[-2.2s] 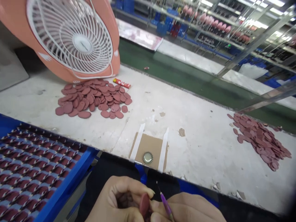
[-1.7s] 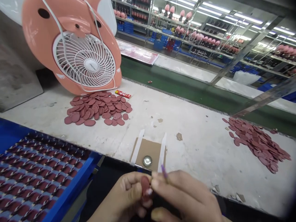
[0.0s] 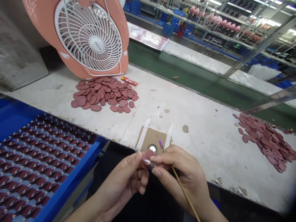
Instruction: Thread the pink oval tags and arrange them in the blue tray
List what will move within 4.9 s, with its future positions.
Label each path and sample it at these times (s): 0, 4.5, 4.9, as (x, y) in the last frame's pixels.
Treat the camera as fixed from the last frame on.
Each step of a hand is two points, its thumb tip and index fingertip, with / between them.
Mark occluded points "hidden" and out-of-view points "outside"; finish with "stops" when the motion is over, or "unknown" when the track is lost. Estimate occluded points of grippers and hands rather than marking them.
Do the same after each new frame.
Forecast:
wooden stick with purple needle tip: (180, 184) (173, 170) (189, 173)
right hand: (156, 166)/(152, 161) (165, 152)/(163, 153) (178, 159)/(178, 158)

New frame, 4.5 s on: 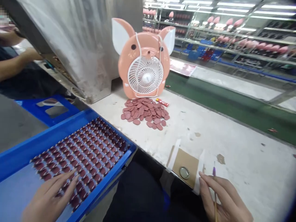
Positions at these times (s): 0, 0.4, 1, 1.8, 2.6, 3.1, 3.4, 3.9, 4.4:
wooden stick with purple needle tip: (215, 200) (235, 212) (225, 215) (224, 212) (230, 217) (241, 201) (237, 196) outside outside
pink oval tag: hidden hidden hidden hidden (185, 168) (170, 168) (171, 171) (182, 182) (182, 182)
right hand: (203, 178)/(202, 178) (219, 191)/(220, 190) (215, 178)/(213, 171) (214, 178)/(211, 170) (211, 184)/(216, 169) (203, 178)/(193, 175) (202, 176)/(192, 176) (229, 209)/(205, 199) (228, 205)/(205, 196)

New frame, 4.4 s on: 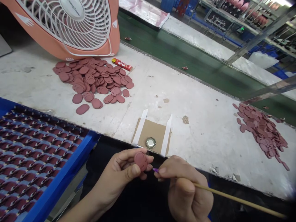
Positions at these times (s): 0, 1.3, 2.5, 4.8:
wooden stick with purple needle tip: (224, 194) (214, 173) (204, 145) (254, 175)
pink oval tag: (141, 162) (139, 159) (139, 154) (158, 163)
small maroon and white figurine: (185, 68) (185, 68) (185, 68) (201, 147)
left hand: (142, 164)/(144, 150) (141, 162)/(144, 149) (142, 156)/(142, 145) (162, 161)/(158, 152)
right hand: (184, 179)/(162, 173) (169, 165)/(153, 167) (170, 142)/(158, 147) (195, 148)/(190, 143)

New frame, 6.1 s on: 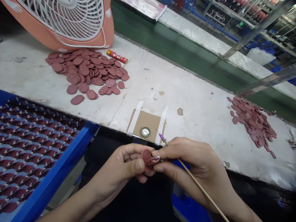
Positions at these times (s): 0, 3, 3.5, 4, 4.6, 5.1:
wooden stick with purple needle tip: (195, 181) hidden hidden hidden (190, 176) (196, 184)
pink oval tag: (147, 160) (142, 187) (139, 182) (144, 156) (148, 156) (150, 164)
small maroon and white figurine: (155, 160) (147, 192) (143, 188) (147, 155) (150, 149) (154, 160)
left hand: (148, 161)/(154, 156) outside/(147, 176) (146, 201)/(146, 170) (145, 154)/(151, 149) (144, 148)/(150, 158) (149, 156)/(155, 160)

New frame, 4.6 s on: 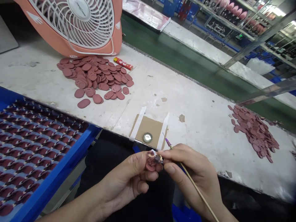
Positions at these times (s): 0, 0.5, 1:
wooden stick with purple needle tip: (194, 185) (200, 194) (198, 190)
pink oval tag: (151, 163) (154, 171) (154, 169)
small maroon and white figurine: (156, 157) (159, 166) (159, 166)
left hand: (149, 154)/(154, 164) (154, 163)/(158, 167) (154, 164)/(159, 165)
right hand: (166, 163)/(159, 157) (160, 173)/(157, 169) (159, 172)/(157, 165)

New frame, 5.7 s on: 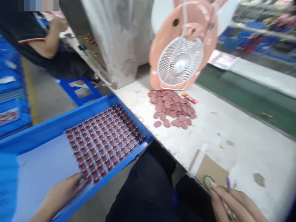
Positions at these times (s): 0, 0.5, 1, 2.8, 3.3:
pink oval tag: (158, 124) (158, 124) (196, 166) (220, 201) (225, 203)

